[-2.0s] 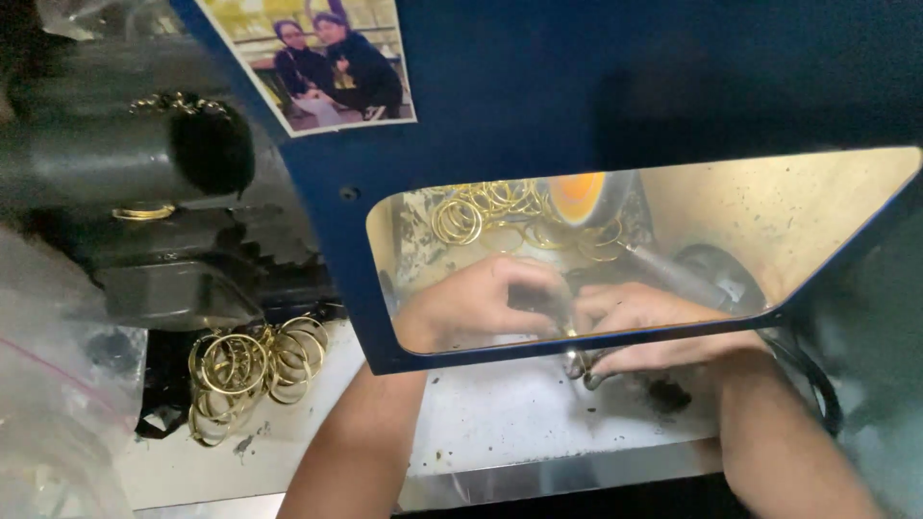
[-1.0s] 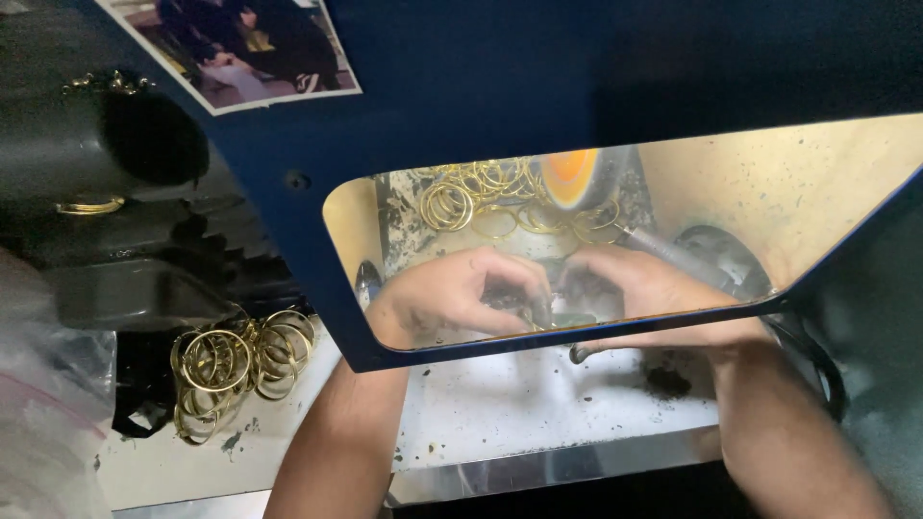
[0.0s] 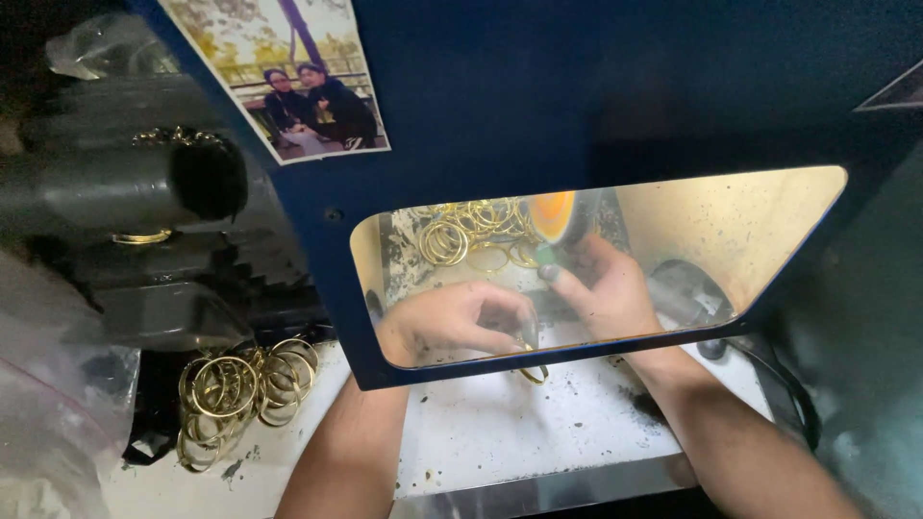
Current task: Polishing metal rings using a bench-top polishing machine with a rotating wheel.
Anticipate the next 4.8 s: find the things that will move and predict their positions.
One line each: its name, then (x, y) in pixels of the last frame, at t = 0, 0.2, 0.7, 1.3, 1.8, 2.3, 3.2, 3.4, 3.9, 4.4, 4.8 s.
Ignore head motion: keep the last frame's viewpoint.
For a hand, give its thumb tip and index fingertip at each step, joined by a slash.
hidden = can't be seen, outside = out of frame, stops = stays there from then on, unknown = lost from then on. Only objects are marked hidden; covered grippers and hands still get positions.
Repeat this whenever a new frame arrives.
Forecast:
gold metal bangle: (532, 352) (533, 340) (521, 314) (547, 266) (540, 254) (549, 269) (545, 262) (553, 277) (558, 264) (548, 260) (552, 270)
green polishing compound block: (551, 258) (551, 258) (565, 290) (554, 329) stops
left hand: (531, 356)/(540, 340) (529, 350)/(542, 331) (523, 318)/(536, 301) (535, 269)/(535, 249) (518, 247)/(520, 238) (525, 270)/(531, 257) (518, 250)/(530, 241) (536, 286)/(541, 256) (535, 263)/(542, 251) (518, 253)/(527, 242) (529, 273)/(537, 253)
right hand: (535, 266)/(548, 245) (534, 269)/(547, 246) (553, 314)/(563, 276) (570, 276)/(561, 248) (559, 263)/(558, 242) (567, 280)/(567, 248) (559, 267)/(563, 253) (569, 284)/(571, 268) (581, 269)/(571, 245) (557, 264)/(560, 245) (568, 284)/(558, 268)

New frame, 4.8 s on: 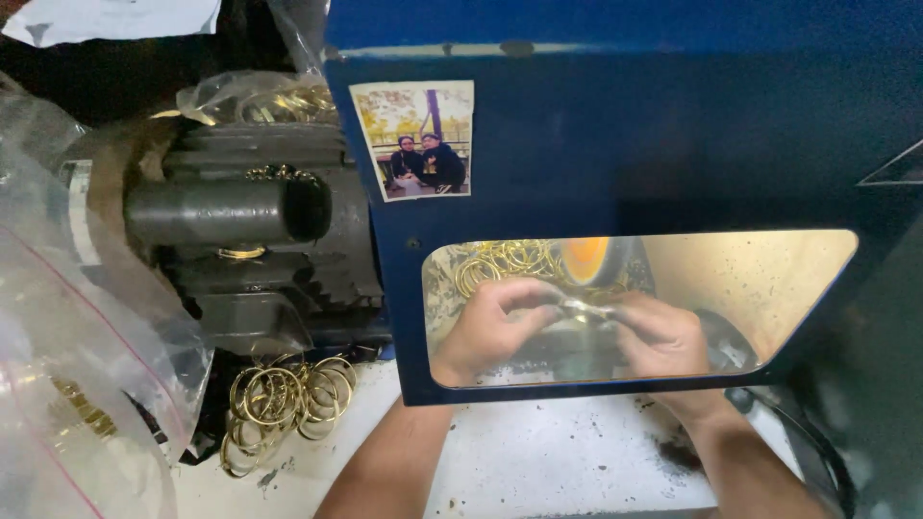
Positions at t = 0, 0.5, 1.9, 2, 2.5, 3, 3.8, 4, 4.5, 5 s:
left hand: (562, 309)/(570, 292) (560, 290)/(566, 280) (552, 288)/(557, 275) (553, 290)/(557, 277) (554, 287)/(560, 274) (564, 327)/(570, 317) (548, 288)/(563, 286) (556, 289)/(570, 288) (566, 313)/(571, 290) (562, 292)/(559, 277)
right hand: (598, 323)/(589, 308) (601, 309)/(596, 288) (597, 301)/(589, 289) (598, 302)/(592, 287) (604, 299)/(590, 294) (597, 319)/(587, 319) (588, 293)/(581, 287) (596, 291)/(587, 288) (602, 309)/(597, 295) (595, 289)/(590, 287)

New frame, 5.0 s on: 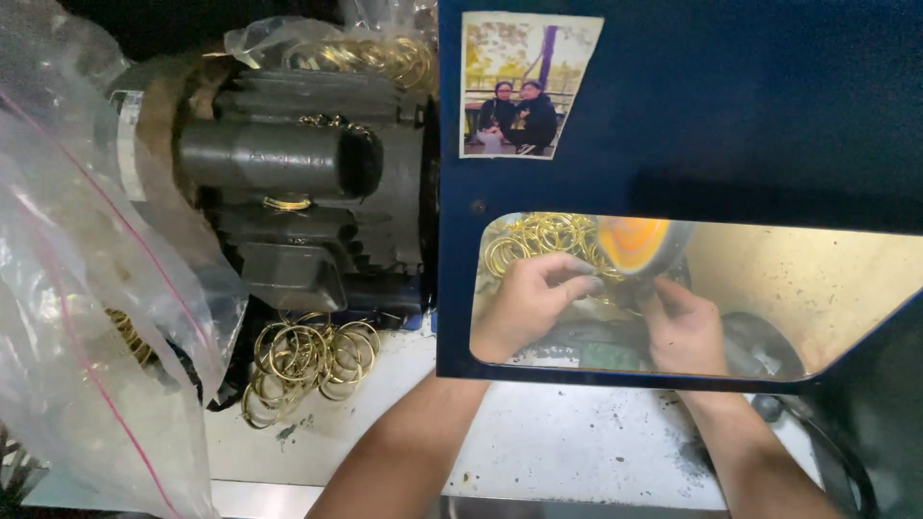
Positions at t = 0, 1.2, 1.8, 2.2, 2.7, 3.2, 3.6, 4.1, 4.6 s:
gold metal bangle: (620, 293) (618, 290) (587, 369) (618, 315) (622, 295) (619, 291) (624, 303) (617, 288) (611, 285)
left hand: (600, 280)/(597, 264) (592, 280)/(598, 266) (581, 376)/(594, 358) (606, 332)/(605, 318) (604, 281)/(606, 274) (596, 274)/(603, 271) (602, 303)/(607, 287) (592, 276)/(597, 264) (589, 268)/(594, 258)
right hand: (633, 281)/(626, 278) (631, 285)/(616, 281) (605, 397)/(607, 406) (635, 322)/(617, 308) (629, 294)/(623, 282) (630, 291)/(620, 282) (636, 312)/(629, 295) (632, 295)/(622, 285) (629, 291)/(614, 282)

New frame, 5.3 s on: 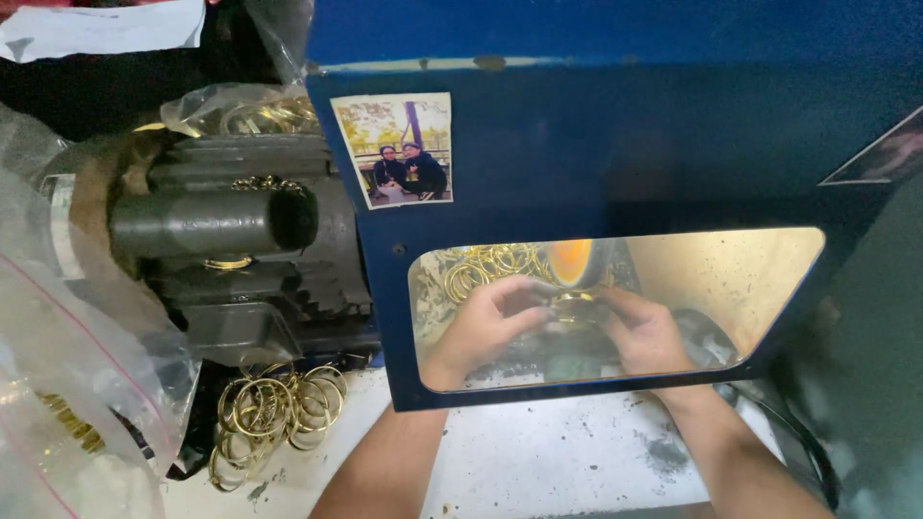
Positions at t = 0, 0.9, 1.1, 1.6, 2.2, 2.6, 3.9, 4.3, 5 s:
left hand: (553, 315)/(558, 291) (543, 289)/(539, 271) (553, 320)/(553, 291) (562, 320)/(565, 319) (548, 297)/(552, 285) (550, 313)/(553, 290) (553, 308)/(566, 297) (545, 292)/(552, 282) (559, 300)/(569, 297)

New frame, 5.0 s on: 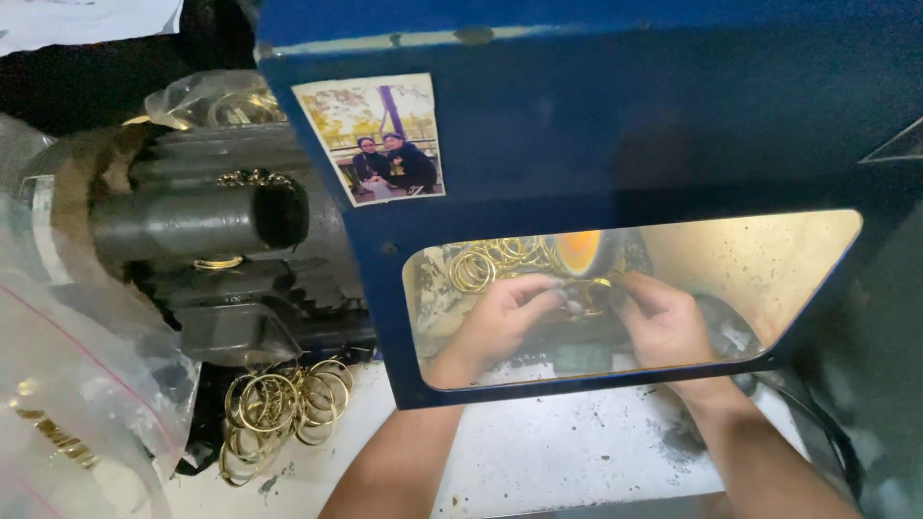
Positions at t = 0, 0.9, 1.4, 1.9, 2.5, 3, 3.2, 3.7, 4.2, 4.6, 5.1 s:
gold metal bangle: (586, 294) (592, 293) (580, 300) (583, 294) (582, 291) (584, 302) (587, 304) (584, 291) (579, 323) (571, 379) (573, 382)
left hand: (569, 290)/(580, 286) (568, 290)/(576, 280) (579, 319)/(568, 288) (565, 301)/(567, 288) (550, 279)/(567, 273) (568, 302)/(573, 287) (566, 302)/(572, 294) (559, 279)/(566, 272) (558, 319)/(572, 301) (562, 373)/(567, 374) (568, 371)/(579, 363)
right hand: (609, 292)/(595, 278) (611, 289)/(600, 278) (578, 313)/(587, 309) (603, 296)/(609, 277) (590, 287)/(582, 277) (603, 300)/(596, 299) (610, 301)/(605, 290) (607, 294)/(595, 273) (601, 342)/(594, 332) (605, 425)/(579, 422) (604, 427)/(572, 421)

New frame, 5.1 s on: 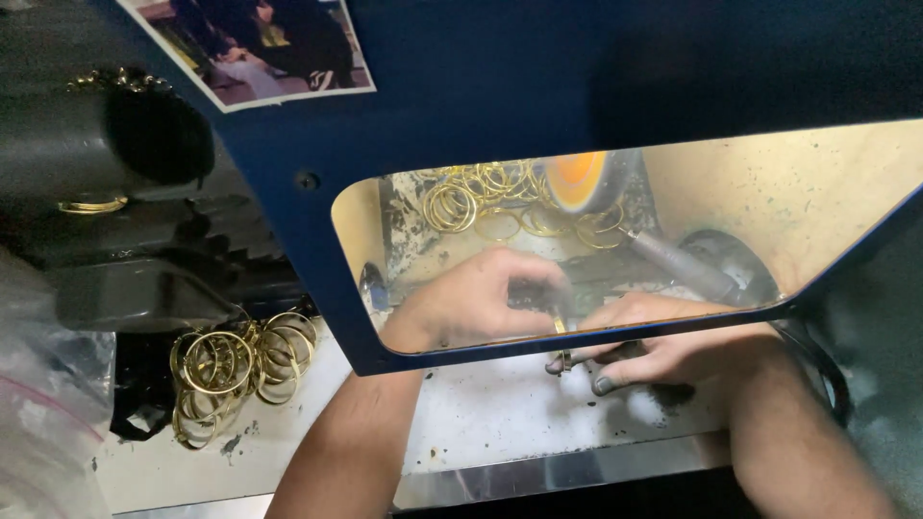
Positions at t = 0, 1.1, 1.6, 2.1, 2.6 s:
left hand: (557, 325)/(569, 314) (563, 323)/(590, 263) (576, 337)/(602, 271) (559, 323)/(590, 259) (571, 346)/(601, 268)
right hand: (594, 383)/(559, 375) (596, 390)/(541, 378) (601, 364)/(552, 338) (598, 392)/(539, 376) (600, 383)/(557, 377)

